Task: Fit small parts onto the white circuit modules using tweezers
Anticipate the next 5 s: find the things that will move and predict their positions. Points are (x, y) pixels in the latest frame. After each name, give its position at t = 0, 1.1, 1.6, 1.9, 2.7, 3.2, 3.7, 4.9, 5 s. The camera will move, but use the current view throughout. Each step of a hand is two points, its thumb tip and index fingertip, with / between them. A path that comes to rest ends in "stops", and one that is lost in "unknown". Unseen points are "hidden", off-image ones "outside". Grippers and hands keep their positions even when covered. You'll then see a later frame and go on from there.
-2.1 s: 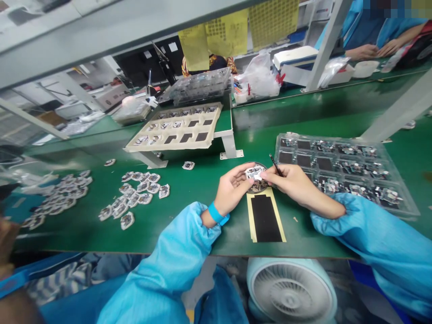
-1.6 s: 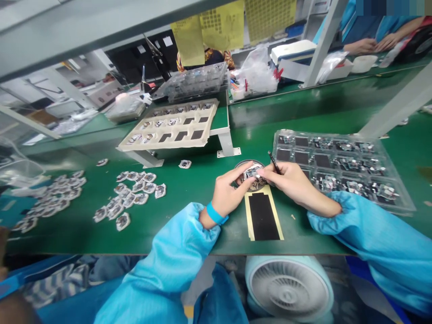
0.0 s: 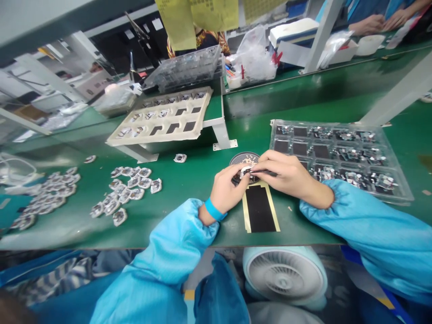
black tweezers: (263, 172) (272, 161) (271, 165) (271, 165) (270, 165) (289, 159) (279, 171) (282, 168) (285, 164)
white circuit module: (246, 172) hidden (195, 141) stops
white circuit module: (180, 157) (183, 159) (244, 184) (245, 183) (253, 190) (247, 181) (245, 180) (249, 180) (249, 180)
left hand: (248, 174)/(252, 166) (193, 161)/(182, 159) (257, 177)/(253, 181) (250, 177)/(254, 180) (252, 194)/(251, 189) (252, 179)/(251, 174) (251, 178)/(246, 174) (254, 181)/(255, 171) (254, 182)/(255, 170)
right hand: (257, 173)/(250, 171) (262, 167)/(262, 169) (263, 173)/(262, 170) (263, 175)/(263, 172) (263, 175)/(264, 171) (268, 171)/(273, 165) (261, 179)/(261, 176) (261, 175)/(264, 172) (263, 172)/(266, 170)

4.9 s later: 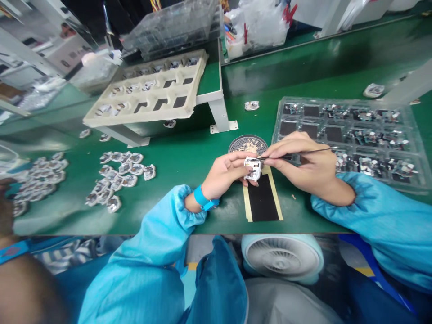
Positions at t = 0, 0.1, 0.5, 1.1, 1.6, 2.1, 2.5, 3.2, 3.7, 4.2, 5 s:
black tweezers: (292, 154) (296, 149) (296, 149) (289, 154) (281, 147) (296, 100) (299, 92) (271, 142) (268, 143) (270, 140) (267, 146)
white circuit module: (253, 168) (253, 168) (248, 163) (245, 163) (249, 164) (242, 164) (241, 167) (237, 160) (243, 154) (246, 153) (250, 158)
left hand: (257, 168)/(258, 157) (257, 169)/(258, 156) (254, 159)/(253, 151) (251, 158)/(250, 150) (251, 159)/(249, 151) (253, 163)/(248, 154) (247, 153)/(246, 154) (235, 143)/(243, 149) (245, 155)/(247, 142) (250, 160)/(247, 141) (254, 160)/(250, 154)
right hand: (266, 162)/(269, 158) (268, 159)/(272, 156) (270, 158)/(276, 153) (266, 164)/(269, 158) (264, 163)/(266, 158) (299, 107)/(299, 102) (296, 102)/(298, 96) (254, 157)/(260, 164) (251, 154)/(262, 166) (252, 152)/(259, 161) (249, 160)/(258, 160)

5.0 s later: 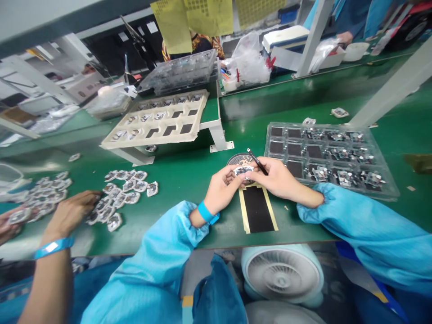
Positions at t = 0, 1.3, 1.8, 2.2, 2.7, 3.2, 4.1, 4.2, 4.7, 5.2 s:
black tweezers: (259, 163) (255, 172) (260, 159) (270, 157) (266, 163) (277, 154) (273, 164) (273, 164) (272, 162) (267, 168)
white circuit module: (244, 172) (239, 176) (217, 164) (201, 156) (183, 146) stops
left hand: (248, 175)/(245, 170) (243, 179)/(246, 175) (196, 139)/(194, 139) (212, 134)/(206, 135) (251, 180)/(244, 162) (252, 183)/(246, 165) (250, 177)/(246, 171) stops
right hand: (245, 174)/(252, 174) (248, 177)/(246, 174) (254, 161)/(252, 160) (259, 162)/(260, 165) (257, 172)/(259, 170) (263, 161)/(266, 161) (257, 171)/(257, 171) (256, 172)/(257, 171) stops

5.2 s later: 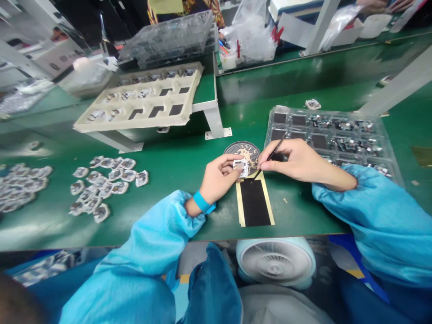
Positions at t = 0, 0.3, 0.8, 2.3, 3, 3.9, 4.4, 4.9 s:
black tweezers: (269, 158) (277, 154) (270, 152) (289, 137) (276, 154) (271, 151) (270, 150) (266, 155)
white circuit module: (241, 167) (244, 171) (245, 171) (243, 162) (242, 158) (246, 159) (250, 161) (251, 165)
small dark circuit board: hidden hidden hidden (260, 149) (250, 157) (247, 157) (248, 159) (248, 162)
left hand: (245, 170)/(243, 159) (250, 172)/(246, 160) (249, 173)/(246, 160) (241, 140)/(243, 151) (244, 162)/(242, 147) (249, 165)/(244, 146) (250, 167)/(246, 149) (253, 167)/(250, 159)
right hand: (258, 167)/(260, 163) (257, 163)/(257, 160) (253, 160)/(255, 158) (266, 149)/(268, 141) (257, 160)/(258, 158) (251, 157)/(257, 165) (251, 163)/(253, 154) (248, 167)/(253, 165)

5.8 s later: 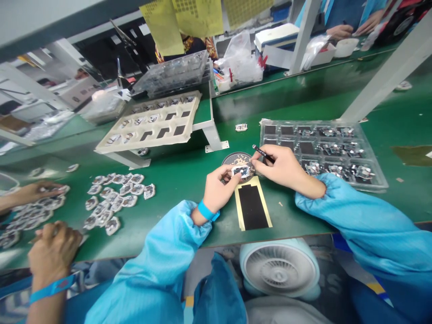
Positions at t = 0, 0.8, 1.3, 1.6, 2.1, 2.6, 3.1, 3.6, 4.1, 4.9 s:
black tweezers: (264, 155) (257, 167) (262, 156) (278, 142) (259, 164) (259, 165) (260, 163) (274, 158) (270, 165) (271, 158)
white circuit module: (240, 172) (237, 172) (186, 161) (148, 153) stops
white circuit module: (241, 127) (241, 127) (241, 127) (243, 134) (246, 141) (246, 138) (239, 164) (225, 171) stops
left hand: (242, 174)/(241, 171) (235, 172)/(235, 173) (202, 149)/(198, 153) (236, 138)/(239, 125) (238, 137)/(239, 132) (248, 140)/(242, 136) (234, 162)/(238, 159) (246, 171)/(242, 167) (245, 170)/(243, 166) (242, 166)/(242, 161)
right hand: (254, 164)/(253, 164) (247, 172)/(246, 170) (253, 156)/(253, 159) (270, 139)/(266, 153) (253, 175)/(252, 171) (253, 176)/(253, 171) (253, 175)/(253, 172) (256, 170)/(258, 166) (254, 172)/(252, 170) (253, 170)/(253, 167)

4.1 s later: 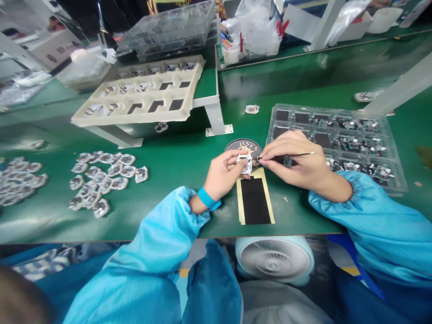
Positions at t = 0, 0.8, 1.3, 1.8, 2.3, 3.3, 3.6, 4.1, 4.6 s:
black tweezers: (283, 157) (287, 149) (279, 147) (334, 113) (310, 116) (274, 146) (275, 147) (271, 149) (265, 148)
white circuit module: (245, 163) (245, 161) (244, 161) (249, 164) (252, 167) (250, 158) (249, 156) (253, 159) (249, 159)
small dark circuit board: hidden hidden hidden hidden (285, 132) (253, 158) (250, 157) (251, 157) (246, 157)
left hand: (251, 160)/(248, 155) (249, 155)/(248, 150) (242, 154)/(243, 147) (253, 163)/(246, 153) (254, 158)/(253, 158) (251, 158)/(249, 147) (254, 164)/(249, 146) (256, 164)/(252, 150) (251, 159)/(250, 155)
right hand: (263, 163)/(261, 161) (263, 162)/(263, 158) (266, 161)/(267, 155) (325, 120)/(330, 119) (292, 130)/(291, 127) (255, 156)/(259, 161) (255, 155)/(257, 158) (253, 160)/(255, 158) (249, 161)/(254, 157)

